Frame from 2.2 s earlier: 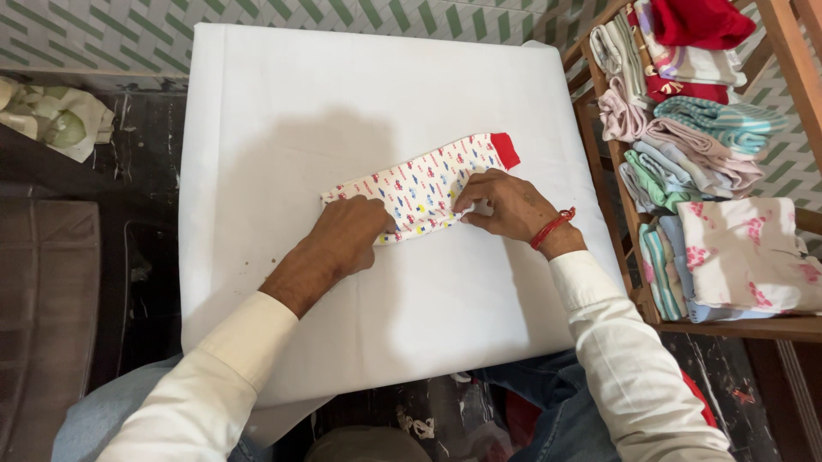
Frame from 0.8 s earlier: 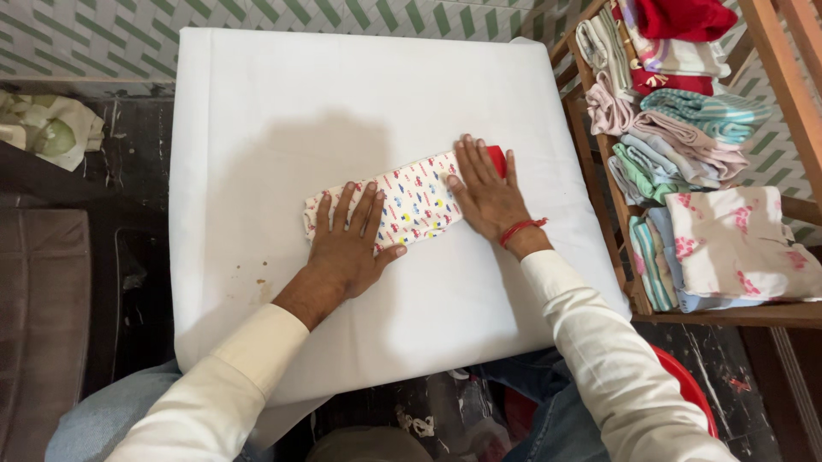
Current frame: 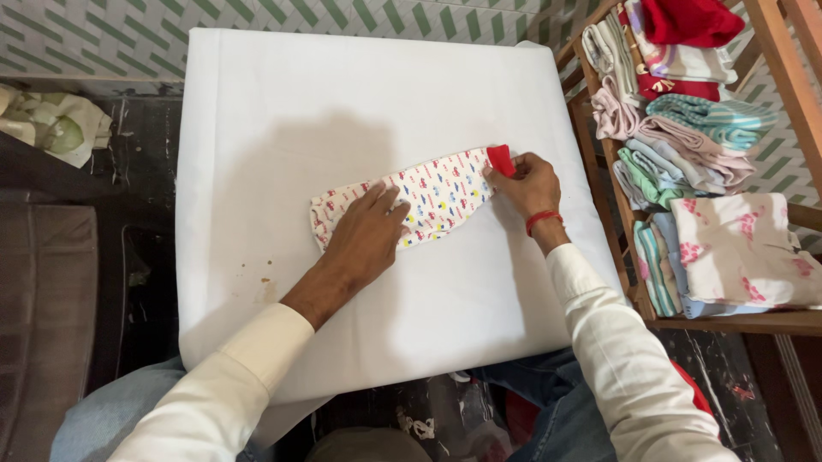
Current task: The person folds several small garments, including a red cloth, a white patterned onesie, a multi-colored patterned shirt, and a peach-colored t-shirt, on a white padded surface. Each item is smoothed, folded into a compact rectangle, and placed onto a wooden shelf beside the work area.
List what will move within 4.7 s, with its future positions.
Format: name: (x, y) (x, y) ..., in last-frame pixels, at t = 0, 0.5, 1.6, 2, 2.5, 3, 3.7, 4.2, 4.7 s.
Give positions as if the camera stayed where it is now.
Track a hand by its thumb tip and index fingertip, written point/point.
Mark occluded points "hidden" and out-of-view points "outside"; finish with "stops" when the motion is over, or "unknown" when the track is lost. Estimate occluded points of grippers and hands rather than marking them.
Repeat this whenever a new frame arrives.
white patterned baby garment with red cuffs: (411, 201) (389, 197) (387, 212) (390, 212) (380, 208) (381, 208) (368, 220) (385, 229) (413, 182)
left hand: (404, 232)/(404, 208) (400, 234)/(401, 217) (341, 210)/(333, 188) (343, 212)/(333, 195) (343, 199)/(344, 196) (360, 201)/(342, 200) (351, 201)/(342, 189) (373, 237)/(355, 208) (386, 198)/(395, 190)
right hand: (484, 172)/(508, 174) (416, 218)/(425, 191) (441, 191)/(471, 181) (446, 194)/(461, 195) (392, 229)/(399, 206) (368, 245)/(375, 227) (362, 248)/(375, 186) (392, 222)/(406, 182) (434, 196)/(430, 175)

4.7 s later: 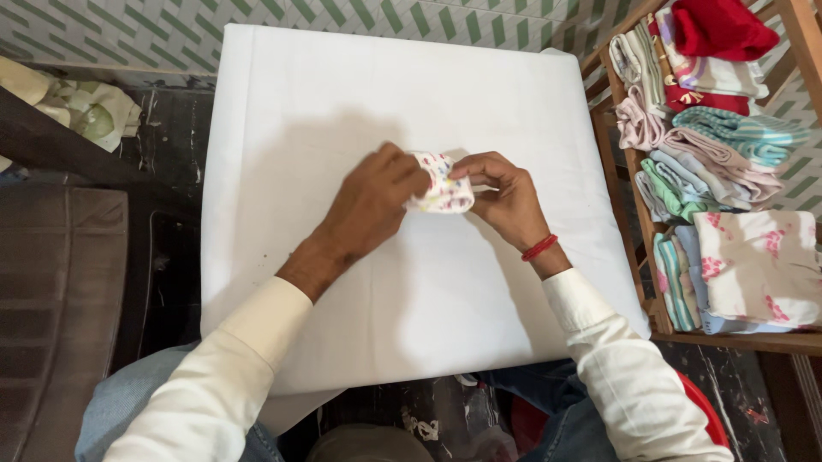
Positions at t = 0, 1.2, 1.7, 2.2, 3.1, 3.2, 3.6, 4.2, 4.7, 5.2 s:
white patterned baby garment with red cuffs: (437, 185) (428, 221) (429, 219) (454, 181) (798, 239) (809, 250) (786, 261) (783, 270) stops
peach t-shirt: hidden hidden hidden hidden outside outside outside outside outside (591, 404)
left hand: (409, 199)/(419, 192) (412, 228)/(399, 180) (425, 236)/(419, 207) (442, 186)/(431, 169) (463, 197)/(456, 215) (463, 201)/(456, 219) (456, 209)/(449, 227) (461, 215)/(454, 230) (446, 274)/(439, 261) (428, 298)/(419, 285)
right hand: (456, 200)/(453, 179) (426, 219)/(454, 193) (444, 212)/(447, 177) (459, 199)/(446, 187) (778, 248)/(780, 248) (792, 258)/(794, 260) (793, 266)/(779, 272) (729, 244)/(790, 308) (678, 334)/(684, 317) (559, 434)/(567, 435)

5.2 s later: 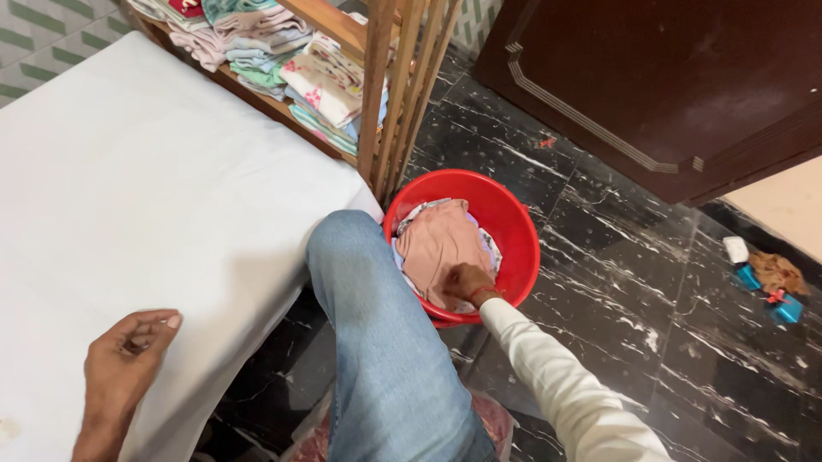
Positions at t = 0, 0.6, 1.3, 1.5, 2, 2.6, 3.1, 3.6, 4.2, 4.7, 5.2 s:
peach t-shirt: (439, 249) (440, 239) (404, 170) (236, 201) outside outside (81, 72) (92, 243) (72, 296) (84, 281) (84, 281)
left hand: (179, 321)/(174, 317) (174, 322)/(174, 315) (260, 286)/(213, 233) (254, 233)/(173, 172) outside outside outside outside outside (79, 285)/(22, 263) (81, 280)/(27, 261)
right hand: (442, 288)/(450, 282) (464, 260)/(473, 262) outside/(459, 31) outside (96, 84)/(61, 60) (84, 146)/(70, 106) outside (51, 355)/(32, 343) outside/(21, 448) (59, 285)/(38, 251) (85, 239)/(70, 201)

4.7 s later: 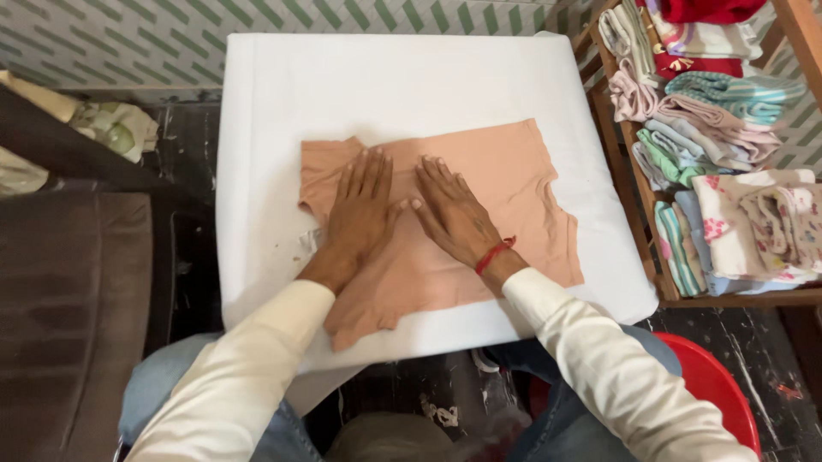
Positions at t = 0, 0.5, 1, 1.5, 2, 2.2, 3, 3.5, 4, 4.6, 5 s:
peach t-shirt: (417, 231) (417, 231) (417, 231) (417, 231) (417, 231) (417, 231) (417, 231) (417, 231) (417, 231) (417, 231) (438, 226)
left hand: (402, 201)/(389, 156) (406, 197)/(389, 155) (406, 198)/(387, 156) (412, 201)/(396, 159) (420, 209)/(403, 167) (427, 222)/(413, 181) (433, 254)/(423, 207) (428, 272)/(422, 226) (428, 284)/(420, 234) (435, 313)/(415, 265) (379, 342)/(372, 311)
right hand: (415, 203)/(419, 165) (438, 175)/(447, 136) (495, 148)/(522, 113) (469, 176)/(488, 141) (475, 190)/(498, 150) (439, 216)/(456, 173) (459, 246)/(476, 205) (532, 248)/(558, 216) (455, 295)/(466, 243) (566, 253)/(597, 228) (585, 290)/(587, 271)

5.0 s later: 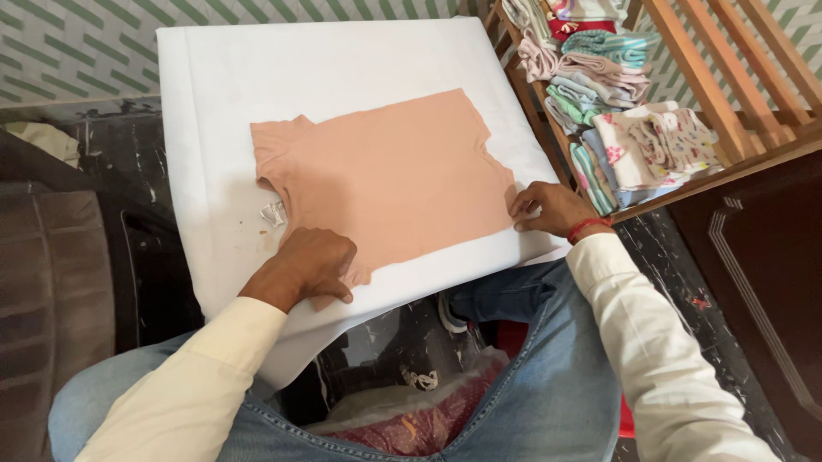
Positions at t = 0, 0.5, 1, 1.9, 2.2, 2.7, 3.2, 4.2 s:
peach t-shirt: (383, 186) (379, 171) (378, 170) (381, 167) (381, 167) (382, 172) (387, 191) (375, 185)
left hand: (344, 301)/(334, 274) (330, 242)/(330, 228) (297, 199)/(315, 173) (388, 257)/(358, 203) (362, 251)/(362, 209) (314, 235)/(326, 234) (319, 221)/(323, 213) (265, 148)/(272, 137)
right hand: (517, 230)/(516, 215) (506, 184)/(509, 183) (497, 169)/(504, 156) (464, 188)/(485, 158) (489, 175)/(508, 149) (501, 198)/(498, 191) (494, 183)/(494, 178) (459, 123)/(459, 117)

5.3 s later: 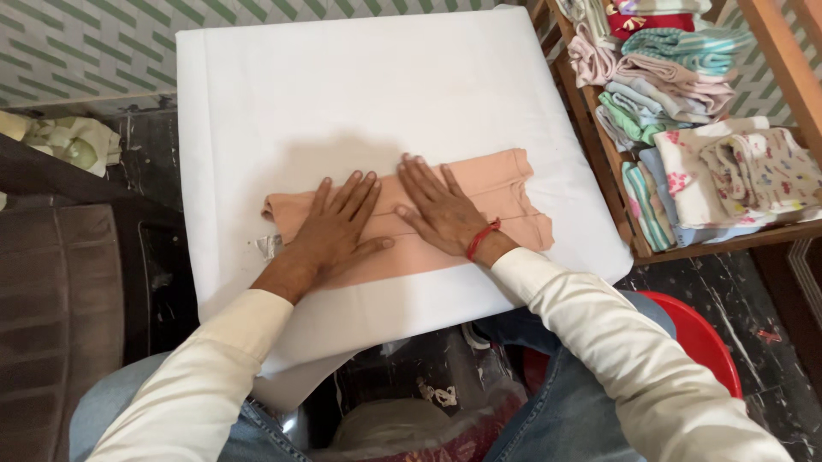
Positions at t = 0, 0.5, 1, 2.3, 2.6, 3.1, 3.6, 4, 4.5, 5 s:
peach t-shirt: (401, 221) (401, 221) (419, 224) (399, 229) (370, 218) (350, 236) (350, 234) (377, 214) (407, 202) (407, 202)
left hand: (392, 245)/(377, 184) (392, 238)/(381, 184) (437, 192)/(448, 166) (413, 156)/(431, 155) (318, 188)/(334, 186) (272, 199)/(290, 197) (292, 207)/(260, 202) (319, 195)/(297, 179) (401, 188)/(388, 141) (395, 194)/(374, 155)
right hand: (399, 211)/(403, 166) (500, 160)/(527, 134) (523, 225)/(553, 213) (436, 242)/(445, 218) (360, 269)/(364, 243) (313, 306)/(301, 269) (395, 192)/(413, 186) (425, 172)/(429, 162) (415, 167)/(415, 133) (418, 166)/(439, 130)

